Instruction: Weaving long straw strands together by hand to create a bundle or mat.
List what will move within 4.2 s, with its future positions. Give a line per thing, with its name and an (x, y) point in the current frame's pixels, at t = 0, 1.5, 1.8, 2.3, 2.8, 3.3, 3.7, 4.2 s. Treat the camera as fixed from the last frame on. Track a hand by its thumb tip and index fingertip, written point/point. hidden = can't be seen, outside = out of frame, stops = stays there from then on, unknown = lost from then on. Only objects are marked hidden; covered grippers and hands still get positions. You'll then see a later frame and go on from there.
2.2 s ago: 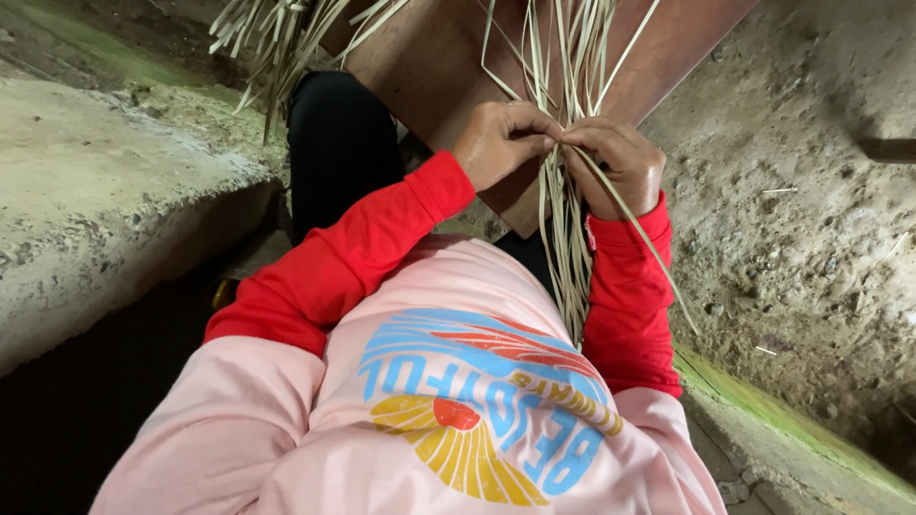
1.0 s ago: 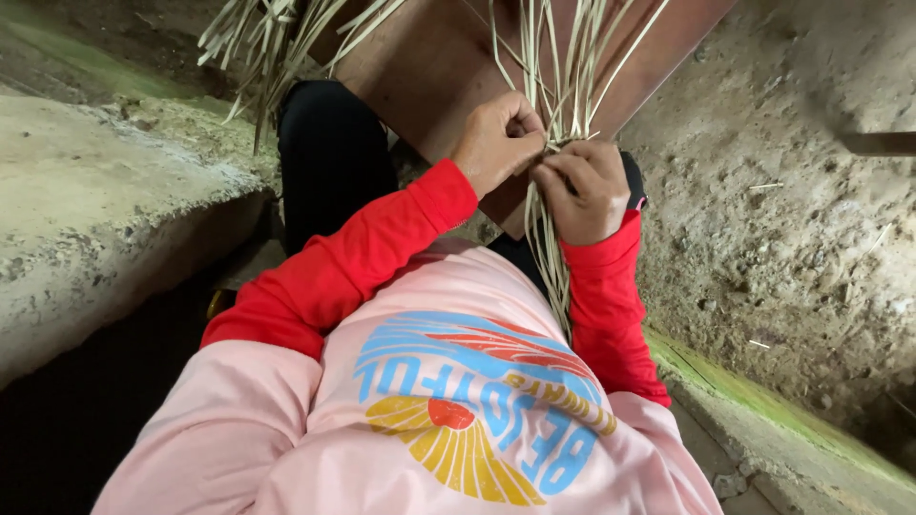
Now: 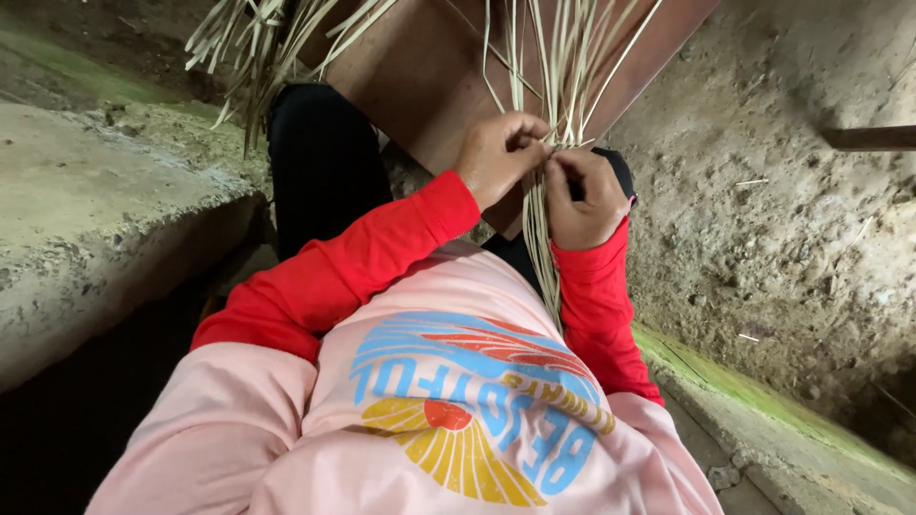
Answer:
loose bunch of straw strands: (358, 23) (358, 23) (358, 23) (358, 23) (358, 23) outside outside outside
left hand: (548, 148)/(550, 132) (552, 145)/(538, 145) (558, 158)/(547, 148) (579, 151)/(574, 151) (295, 10)/(305, 18) (291, 43)/(277, 35) (283, 89)/(274, 89) (298, 142)/(295, 140)
right hand: (548, 158)/(553, 154) (562, 170)/(567, 163) (560, 158)/(567, 154) (568, 169)/(578, 166) (609, 169)/(616, 172) (604, 169)/(611, 168) (602, 150)/(611, 150) (539, 95)/(549, 50)

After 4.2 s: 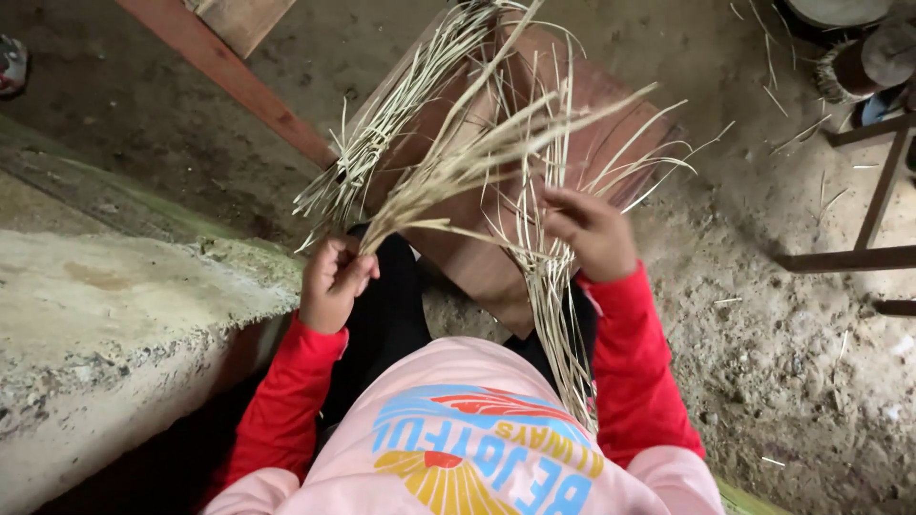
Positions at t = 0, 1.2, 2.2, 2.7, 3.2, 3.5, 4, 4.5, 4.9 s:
loose bunch of straw strands: (465, 164) (477, 211) (411, 141) (438, 149) stops
single long straw strand: hidden hidden (742, 70) (501, 302) (502, 220) (527, 251) (536, 264) (537, 264) (546, 265)
left hand: (368, 255)/(365, 254) (372, 282)/(369, 281) (342, 217)/(338, 215) (496, 230)/(502, 248) (487, 202)/(502, 210) (525, 253)/(526, 273) (510, 283)/(508, 302) (515, 254)/(525, 247) (532, 247)/(546, 238)
right hand: (535, 223)/(539, 197) (600, 152)/(575, 145) (898, 118)/(896, 110) (505, 320)/(499, 311) (558, 285)/(555, 270) (555, 257)/(533, 245) (855, 204)/(824, 198) (561, 275)/(558, 265) (554, 263)/(541, 256)

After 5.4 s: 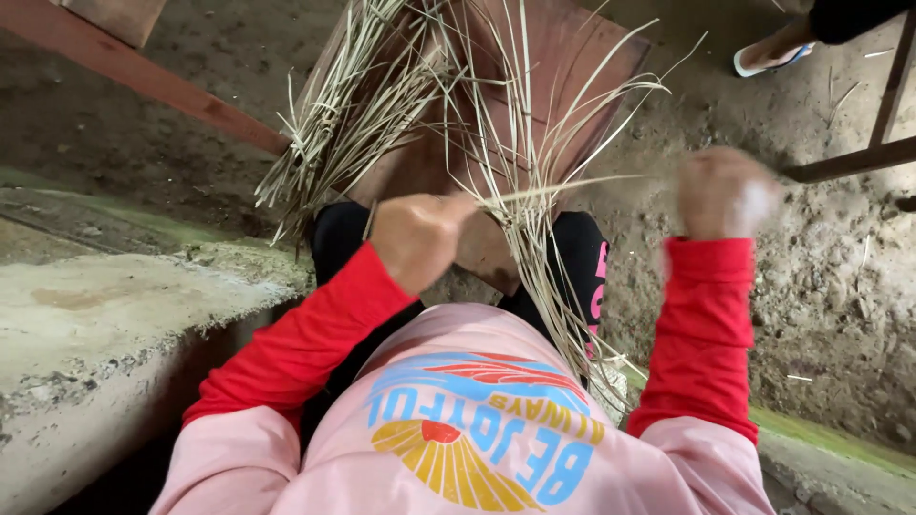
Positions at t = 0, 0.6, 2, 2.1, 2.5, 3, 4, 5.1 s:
single long straw strand: (551, 187) (516, 220) (633, 212) (727, 163) (660, 146) (700, 190) (534, 282) (572, 246)
left hand: (473, 207)/(467, 210) (511, 217)/(513, 237) (322, 140)/(328, 110) (356, 95)/(303, 86) (582, 224)/(580, 211) (435, 182)/(441, 177) (518, 272)/(519, 274) (552, 239)/(554, 243)
right hand: (710, 153)/(712, 199) (538, 210)/(530, 201) (653, 196)/(627, 193) (681, 159)/(673, 173) (656, 157)/(641, 163) (729, 166)/(707, 179) (536, 291)/(532, 291) (590, 257)/(585, 252)

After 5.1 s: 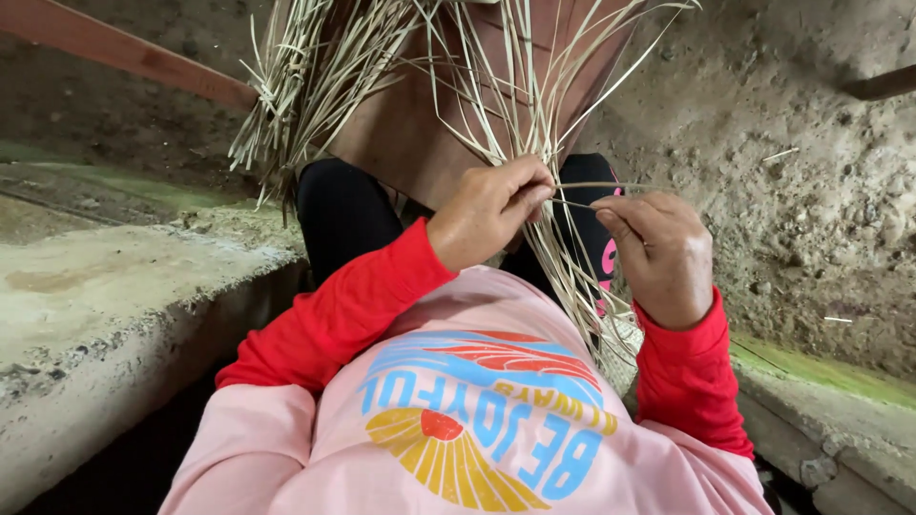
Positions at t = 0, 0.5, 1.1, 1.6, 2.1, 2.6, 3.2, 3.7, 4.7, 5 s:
single long straw strand: (575, 197) (571, 227) (563, 209) (564, 217) (567, 224) (580, 163) (576, 177) (566, 190) (549, 152) (538, 150)
left hand: (551, 191)/(554, 195) (545, 199)/(551, 209) (552, 201)/(550, 203) (555, 234)/(551, 234) (543, 237)/(546, 239) (497, 188)/(496, 192) (528, 191)/(522, 196) (519, 199)/(516, 203) (514, 151)/(504, 169) (514, 151)/(503, 168)
right hand: (597, 209)/(592, 203) (581, 224)/(568, 231) (578, 211)/(571, 221) (603, 193)/(584, 207) (561, 231)/(557, 238) (632, 191)/(627, 183) (627, 180)/(627, 175) (621, 198)/(603, 181) (590, 165)/(584, 164) (566, 157)/(564, 137)

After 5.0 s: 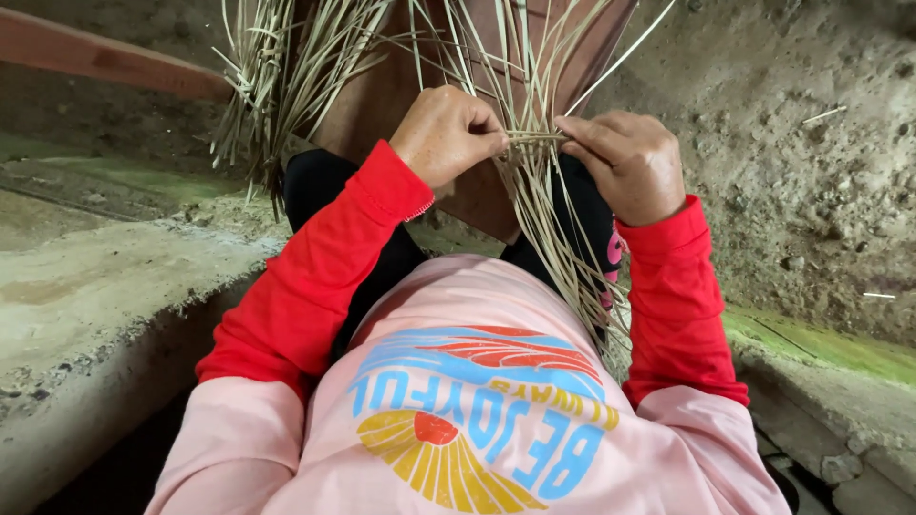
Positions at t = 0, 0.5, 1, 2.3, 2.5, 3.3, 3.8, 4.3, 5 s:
partly woven straw piece: (531, 149) (528, 146) (525, 146) (524, 144) (523, 144) (520, 147) (517, 153) (520, 160) (516, 163)
single long straw strand: (534, 136) (523, 124) (526, 126) (528, 131) (527, 130) (521, 137) (513, 149) (516, 157) (515, 157)
left hand: (508, 138)/(495, 158) (474, 105)/(473, 114) (493, 111)/(488, 126) (509, 129)/(503, 134) (508, 130)/(500, 132) (508, 133)/(502, 135) (521, 156)/(526, 99) (503, 173)/(519, 107) (502, 164)/(493, 165)
right hand: (566, 142)/(563, 121) (567, 132)/(570, 129) (558, 133)/(559, 124) (553, 132)/(553, 125) (552, 131)/(552, 125) (532, 135)/(537, 135) (528, 142)/(533, 138) (531, 148)/(533, 142) (530, 150)/(530, 144)

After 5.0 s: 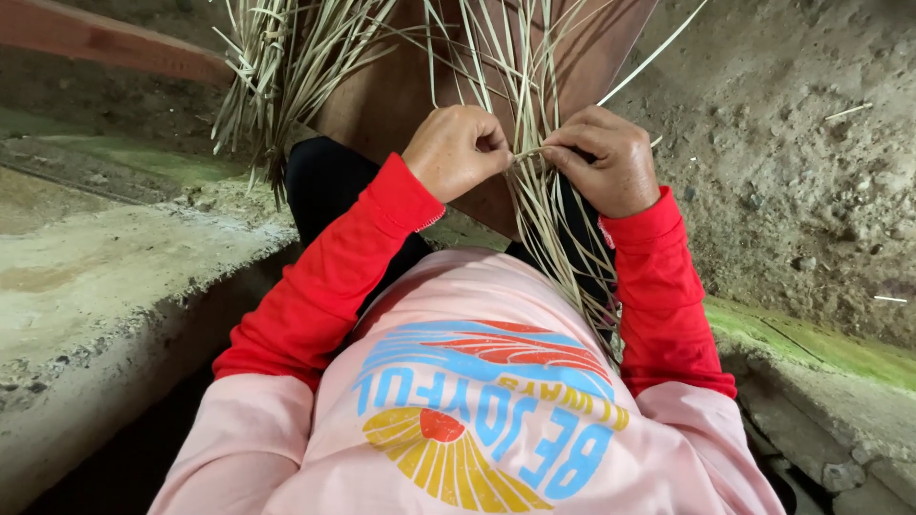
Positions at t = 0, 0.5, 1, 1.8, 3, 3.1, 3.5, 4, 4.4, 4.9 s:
partly woven straw piece: (528, 159) (527, 162) (531, 165) (528, 173) (534, 176) stops
single long straw strand: (527, 153) (526, 156) (532, 161) (528, 172) (563, 163) (563, 162) (555, 159) (556, 160) (559, 165) (562, 165)
left hand: (512, 160)/(503, 160) (513, 164)/(512, 133) (527, 168)/(523, 160) (526, 177)/(513, 179) (520, 177)/(507, 179) (519, 177)/(502, 180) (514, 176)/(502, 179) (515, 178)/(505, 180) stops
right hand: (543, 146)/(543, 140) (543, 147)/(544, 144) (539, 154)/(537, 152) (538, 167)/(536, 162) (488, 211)/(485, 226) (482, 209)/(481, 225) (462, 224)/(465, 237) (446, 243)/(457, 249) (441, 254)/(451, 256) (449, 257)/(449, 257)

